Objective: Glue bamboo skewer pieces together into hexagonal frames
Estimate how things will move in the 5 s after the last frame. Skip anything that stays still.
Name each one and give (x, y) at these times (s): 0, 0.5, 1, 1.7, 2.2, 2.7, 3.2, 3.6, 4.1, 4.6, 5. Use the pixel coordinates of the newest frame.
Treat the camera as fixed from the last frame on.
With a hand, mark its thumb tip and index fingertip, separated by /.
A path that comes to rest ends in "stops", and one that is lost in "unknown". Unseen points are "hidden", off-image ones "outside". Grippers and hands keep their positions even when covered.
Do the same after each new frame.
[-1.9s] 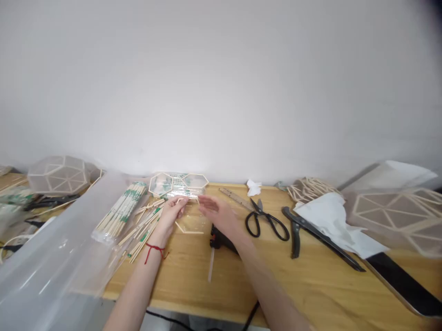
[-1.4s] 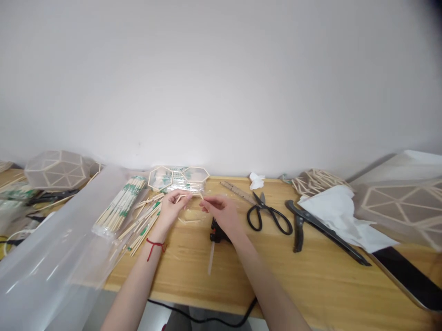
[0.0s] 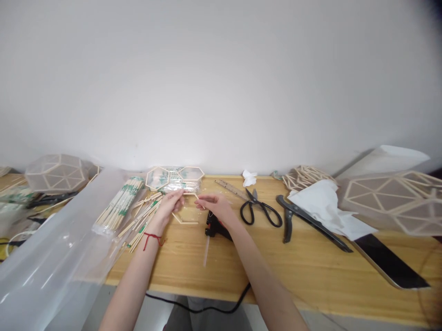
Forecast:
hexagonal bamboo stick frame: (187, 208) (188, 204) (189, 207) (189, 207) (189, 208) (188, 208) (189, 207) (192, 206) (192, 207) (189, 200) (169, 186)
left hand: (185, 189)/(187, 197) (181, 191)/(185, 187) (183, 192)/(186, 193) (183, 193)/(186, 194) (183, 193)/(185, 196) (182, 192)/(185, 195) (183, 192)/(185, 194) (179, 188)/(189, 191) (184, 194)/(187, 194) (177, 189)/(181, 187) (158, 184)/(161, 175)
right hand: (195, 201)/(196, 198) (199, 198)/(201, 195) (199, 199)/(200, 197) (198, 199)/(200, 197) (199, 199)/(200, 197) (198, 199)/(200, 196) (198, 198)/(200, 196) (199, 197)/(202, 194) (198, 197)/(201, 195) (203, 188)/(200, 194) (191, 206)/(185, 205)

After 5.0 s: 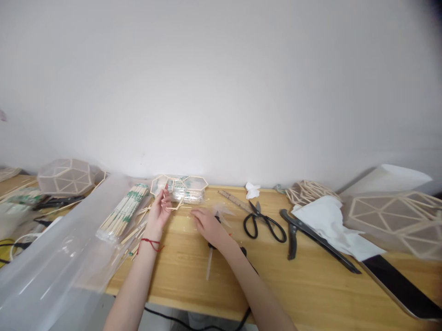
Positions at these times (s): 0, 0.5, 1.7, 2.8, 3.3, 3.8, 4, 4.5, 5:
hexagonal bamboo stick frame: (173, 194) (169, 193) (188, 205) (189, 208) (189, 208) (189, 208) (189, 207) stops
left hand: (163, 192)/(166, 183) (157, 191)/(158, 182) (178, 193)/(181, 192) (179, 194)/(182, 194) (179, 194)/(182, 193) (179, 193)/(183, 193) (174, 191)/(183, 191) (175, 190)/(184, 186) (169, 190)/(184, 186)

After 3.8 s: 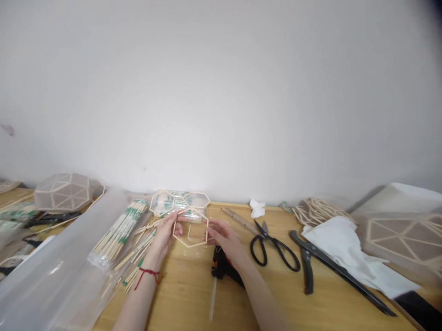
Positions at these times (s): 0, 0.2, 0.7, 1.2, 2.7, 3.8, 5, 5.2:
hexagonal bamboo stick frame: (191, 229) (191, 227) (192, 226) (193, 225) (201, 222) (201, 218) stops
left hand: (180, 211)/(184, 211) (175, 208)/(185, 209) (176, 208)/(186, 203) (170, 208)/(186, 203) (192, 224)/(194, 221) (190, 220)/(182, 201) (202, 231)/(183, 200) (202, 230)/(183, 200)
right hand: (208, 227)/(206, 223) (208, 227)/(206, 222) (209, 225)/(208, 220) (210, 225)/(208, 220) (219, 220)/(217, 213) (218, 220)/(215, 219) stops

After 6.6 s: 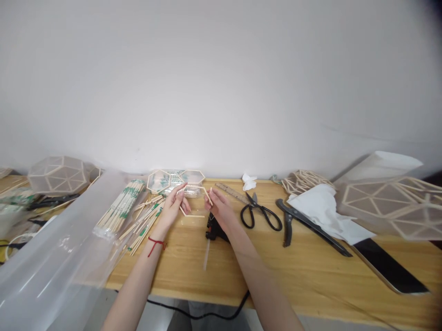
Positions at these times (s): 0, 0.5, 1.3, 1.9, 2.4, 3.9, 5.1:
hexagonal bamboo stick frame: (194, 201) (197, 203) (194, 193) (191, 189) (189, 190) (191, 192) (193, 188)
left hand: (185, 192)/(188, 184) (188, 194)/(190, 184) (184, 194)/(188, 184) (176, 189)/(181, 181) (178, 189)/(183, 182) (178, 189)/(184, 183) (196, 204)/(194, 201)
right hand: (210, 192)/(207, 193) (211, 192)/(210, 192) (207, 195)/(208, 193) (204, 197)/(205, 194) (200, 198)/(200, 198) (202, 198)/(203, 195) (202, 198)/(203, 195)

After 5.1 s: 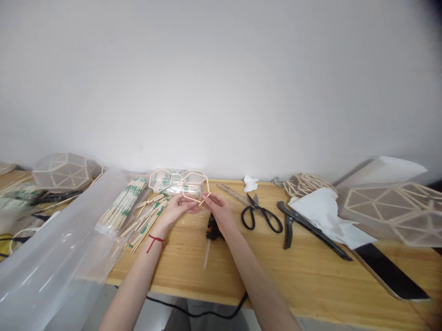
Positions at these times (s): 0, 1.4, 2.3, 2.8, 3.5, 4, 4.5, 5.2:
left hand: (198, 203)/(195, 200) (191, 193)/(190, 193) (194, 194)/(194, 195) (200, 203)/(193, 195) stops

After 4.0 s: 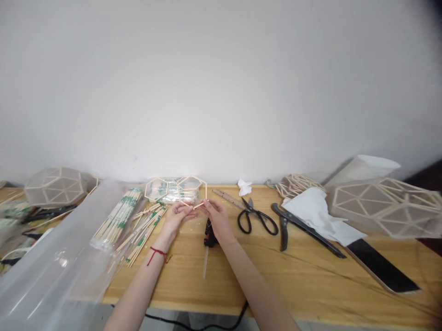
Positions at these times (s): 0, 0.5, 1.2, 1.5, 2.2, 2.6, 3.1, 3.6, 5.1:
hexagonal bamboo stick frame: (191, 192) (191, 192) (189, 193) (188, 191) (185, 190) (183, 191) (181, 191) (181, 191) (176, 192)
dark long-handled cutting pliers: (295, 224) (295, 224) (295, 224) (295, 224) (295, 224) (294, 223) (299, 240) (283, 242) (201, 225)
right hand: (204, 201)/(205, 201) (203, 201)/(205, 202) (202, 202)/(203, 202) (201, 203)/(203, 201) (272, 220)/(280, 216) (280, 226)/(299, 222) (295, 241)/(304, 232) (272, 228)/(271, 235) (197, 213)/(200, 221)

